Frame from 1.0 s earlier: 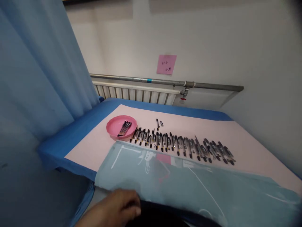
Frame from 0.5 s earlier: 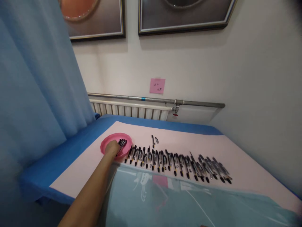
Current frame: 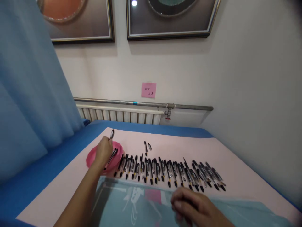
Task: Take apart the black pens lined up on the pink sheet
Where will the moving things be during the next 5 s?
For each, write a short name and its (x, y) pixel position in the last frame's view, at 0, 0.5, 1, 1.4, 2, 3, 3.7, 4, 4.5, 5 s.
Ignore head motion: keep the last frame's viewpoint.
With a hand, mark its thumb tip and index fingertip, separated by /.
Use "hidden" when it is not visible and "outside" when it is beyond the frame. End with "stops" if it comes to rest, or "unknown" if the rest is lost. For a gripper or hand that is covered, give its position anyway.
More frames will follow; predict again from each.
black gel pen (barrel): (111, 137) (160, 148) (159, 151) (159, 152) (155, 151) (155, 150) (155, 150) (155, 151) (155, 152) (155, 154)
clear and black pen cap: (112, 133) (160, 144) (161, 146) (160, 147) hidden hidden hidden hidden hidden hidden
left hand: (115, 140)/(115, 143) (161, 148)/(160, 150) (160, 152)/(160, 151) (160, 153)/(160, 153) (158, 150)/(157, 153) (156, 149)/(155, 156) (156, 150)/(156, 156) (156, 150)/(156, 156) (157, 152)/(157, 158) (157, 154)/(154, 159)

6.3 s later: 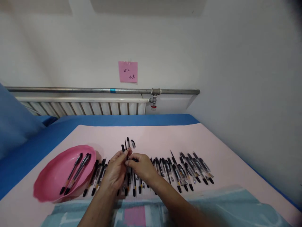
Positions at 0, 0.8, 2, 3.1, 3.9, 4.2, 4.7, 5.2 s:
black gel pen (barrel): (125, 155) (140, 141) (134, 147) (140, 146) (135, 146) stops
thin black ink refill: (126, 145) (141, 134) (133, 143) (136, 145) hidden hidden hidden hidden
left hand: (129, 150)/(129, 150) (115, 144)/(116, 145) (114, 144)/(116, 146) (117, 146)/(119, 148) (117, 146)/(119, 148) (117, 146)/(119, 148) (117, 146)/(119, 148) (103, 147)/(106, 146)
right hand: (128, 161)/(127, 164) (139, 142)/(143, 142) (136, 149)/(136, 148) (139, 145)/(140, 147) (138, 147)/(138, 148) (141, 149)/(139, 149) (140, 139)/(139, 136) (133, 150)/(132, 147)

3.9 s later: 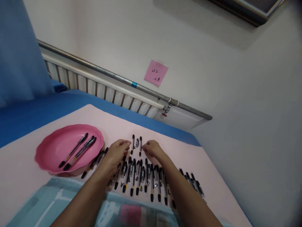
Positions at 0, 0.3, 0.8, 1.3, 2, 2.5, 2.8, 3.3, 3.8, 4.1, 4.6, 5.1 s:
black gel pen (barrel): (82, 153) (82, 153) (82, 153) (82, 153) (89, 144) (157, 163) (165, 173) (165, 176) (158, 177) (158, 173) stops
clear and black pen cap: hidden hidden hidden hidden hidden (162, 157) (172, 168) (174, 170) (183, 175) hidden hidden hidden
left hand: (132, 142)/(131, 144) (132, 142)/(131, 144) (132, 142)/(131, 144) (117, 137)/(119, 137) (89, 148)/(87, 147) (160, 167)/(155, 163) (170, 179)/(165, 175) (174, 179)/(165, 173) (168, 181)/(158, 185) (166, 178)/(159, 178) (166, 176)/(158, 183) (167, 176)/(157, 183)
right hand: (144, 148)/(143, 149) (145, 151)/(144, 151) (147, 141)/(145, 138) (146, 151)/(143, 148) (157, 177)/(152, 177) (168, 169)/(162, 167) (169, 169)/(169, 178) (169, 168)/(167, 175) (187, 168)/(186, 167) (166, 168)/(166, 174) (169, 170)/(165, 171) (168, 169)/(162, 166)

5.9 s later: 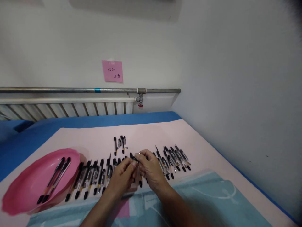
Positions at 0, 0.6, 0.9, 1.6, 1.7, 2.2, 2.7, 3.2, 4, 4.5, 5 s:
black gel pen (barrel): (134, 161) (134, 161) (134, 163) (134, 165) (134, 166) (126, 179) hidden hidden hidden hidden hidden
thin black ink refill: hidden hidden hidden (143, 156) (147, 153) (133, 180) (143, 149) (131, 141) (132, 141) (128, 142) (128, 142)
left hand: (137, 160)/(133, 170) (136, 159)/(133, 169) (137, 160)/(134, 169) (137, 164)/(132, 174) (136, 165)/(131, 174) (134, 161)/(133, 165) (135, 169)/(131, 178) (137, 181)/(139, 187) (136, 179)/(140, 183) stops
right hand: (137, 153)/(138, 155) (137, 154)/(135, 154) (145, 148)/(145, 150) (148, 147)/(149, 149) (157, 142)/(158, 145) (133, 159)/(133, 162) (144, 137)/(142, 139) (128, 131)/(128, 133) (128, 132)/(130, 134) (131, 140)/(132, 142) (132, 139)/(133, 140)

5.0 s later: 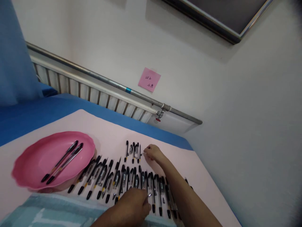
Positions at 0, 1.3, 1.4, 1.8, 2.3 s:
black gel pen: (65, 163) hidden hidden (80, 152) (145, 165)
left hand: (147, 204)/(147, 208) (81, 144)/(83, 145) (71, 147)/(70, 149) (76, 154)/(71, 158) (145, 167)/(141, 164)
right hand: (145, 151)/(144, 152) (150, 185)/(146, 181) (151, 188)/(146, 185) (153, 190)/(148, 190) (160, 183)/(151, 180)

